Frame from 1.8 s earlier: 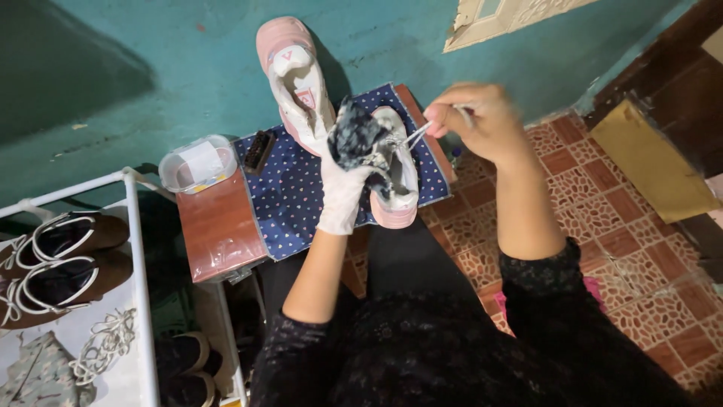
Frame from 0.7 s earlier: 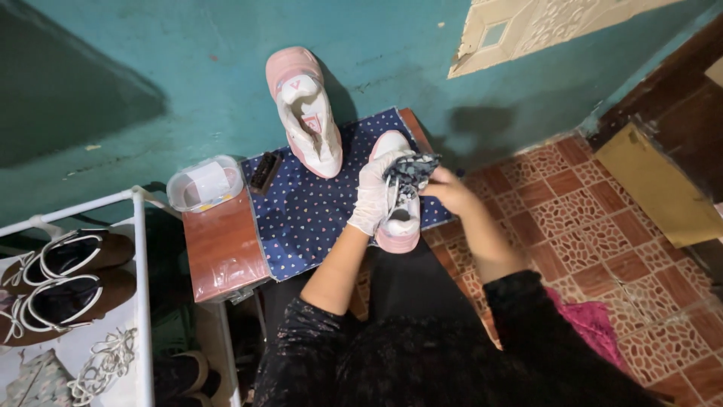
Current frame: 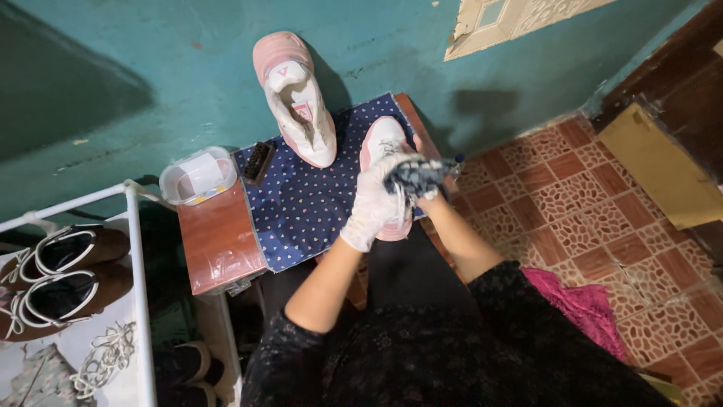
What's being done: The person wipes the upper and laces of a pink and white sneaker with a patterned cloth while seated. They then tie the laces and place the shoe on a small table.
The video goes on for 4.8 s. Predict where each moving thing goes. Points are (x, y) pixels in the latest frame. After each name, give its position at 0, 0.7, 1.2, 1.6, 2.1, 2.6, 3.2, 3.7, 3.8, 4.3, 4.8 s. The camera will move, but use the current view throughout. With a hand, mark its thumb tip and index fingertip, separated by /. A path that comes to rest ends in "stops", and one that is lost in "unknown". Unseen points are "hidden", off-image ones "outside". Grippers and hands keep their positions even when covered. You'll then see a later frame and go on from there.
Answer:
dark floral patterned cloth: (418, 176) (422, 265) (396, 357) (253, 269) (250, 228) stops
white shoelace: (399, 201) (392, 216) (396, 222) (404, 190) (411, 187) (405, 164) (395, 199) (397, 217) (397, 221) (394, 176) (396, 161)
left hand: (416, 160)/(414, 152) (436, 252)/(439, 231) (398, 337)/(420, 324) (252, 283)/(263, 242) (274, 255)/(266, 213) (329, 220)/(312, 179) (412, 262)/(419, 266) (404, 276)/(432, 267) (398, 295)/(437, 280) (392, 182)/(378, 189) (374, 172)/(368, 174)
right hand: (389, 171)/(411, 137) (370, 199)/(369, 184) (379, 170)/(376, 180) (383, 170)/(379, 178) (405, 203)/(391, 198) (460, 150)/(436, 148) (439, 265)/(439, 264) (435, 304)/(436, 302) (440, 330)/(441, 319) (406, 181)/(417, 188) (438, 162)/(437, 165)

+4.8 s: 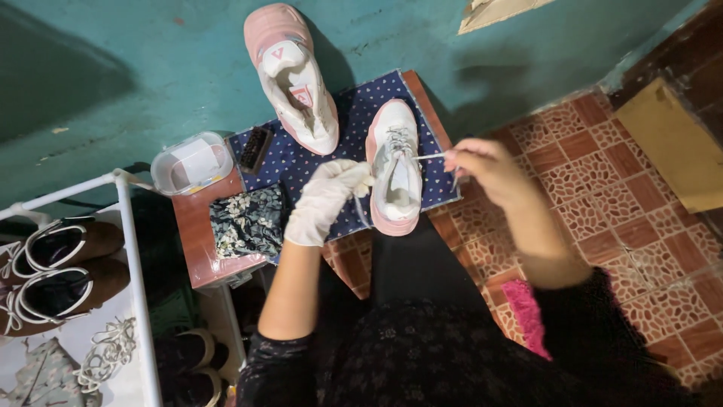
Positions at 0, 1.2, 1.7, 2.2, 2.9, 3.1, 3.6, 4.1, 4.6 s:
white shoelace: (402, 155) (425, 155) (417, 144) (412, 146) (414, 146) (416, 148) (422, 148) (419, 151) (405, 150)
left hand: (378, 167)/(372, 168) (404, 96)/(394, 71) (429, 131)/(410, 67) (438, 120)/(438, 116) (434, 72)/(426, 16) (432, 60)/(422, 9) (452, 71)/(439, 26) (459, 103)/(474, 50) (441, 150)/(467, 160)
right hand: (449, 157)/(447, 159) (459, 125)/(477, 95) (431, 138)/(442, 126) (422, 136)/(443, 119) (462, 116)/(456, 123) (476, 103)/(469, 102) (465, 94)/(462, 95) (445, 124)/(440, 135) (422, 145)/(428, 141)

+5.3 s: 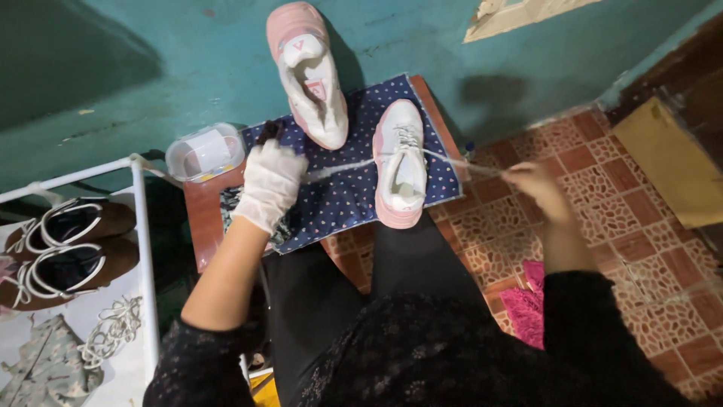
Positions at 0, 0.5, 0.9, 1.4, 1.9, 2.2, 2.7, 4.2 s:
left hand: (305, 159)/(303, 161) (393, 165)/(392, 154) (381, 141)/(378, 144) (387, 140)/(388, 136) (400, 136)/(400, 125) (411, 137)/(410, 131) (431, 132)/(425, 131) (412, 139)/(409, 142)
right hand: (503, 166)/(513, 165) (424, 159)/(422, 148) (430, 152)/(433, 153) (440, 127)/(429, 130) (419, 137)/(415, 129) (413, 143)/(419, 126) (404, 152)/(413, 115) (410, 140)/(410, 133)

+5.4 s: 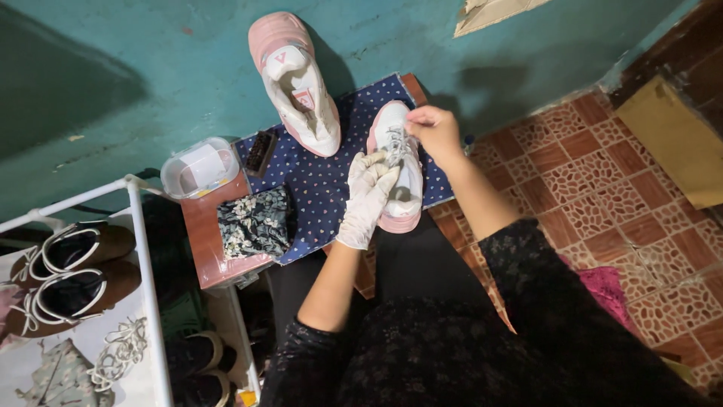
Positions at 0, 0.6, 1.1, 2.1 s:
pink and white laced sneaker: (398, 166) (398, 166) (395, 162) (420, 177)
dark floral patterned cloth: (253, 224) (253, 224) (255, 212) (411, 151)
left hand: (399, 171)/(395, 171) (390, 190)/(381, 172) (290, 221)/(254, 198) (428, 194)/(421, 155)
right hand: (406, 127)/(405, 115) (411, 128)/(413, 119) (413, 173)/(421, 137) (437, 178)/(440, 160)

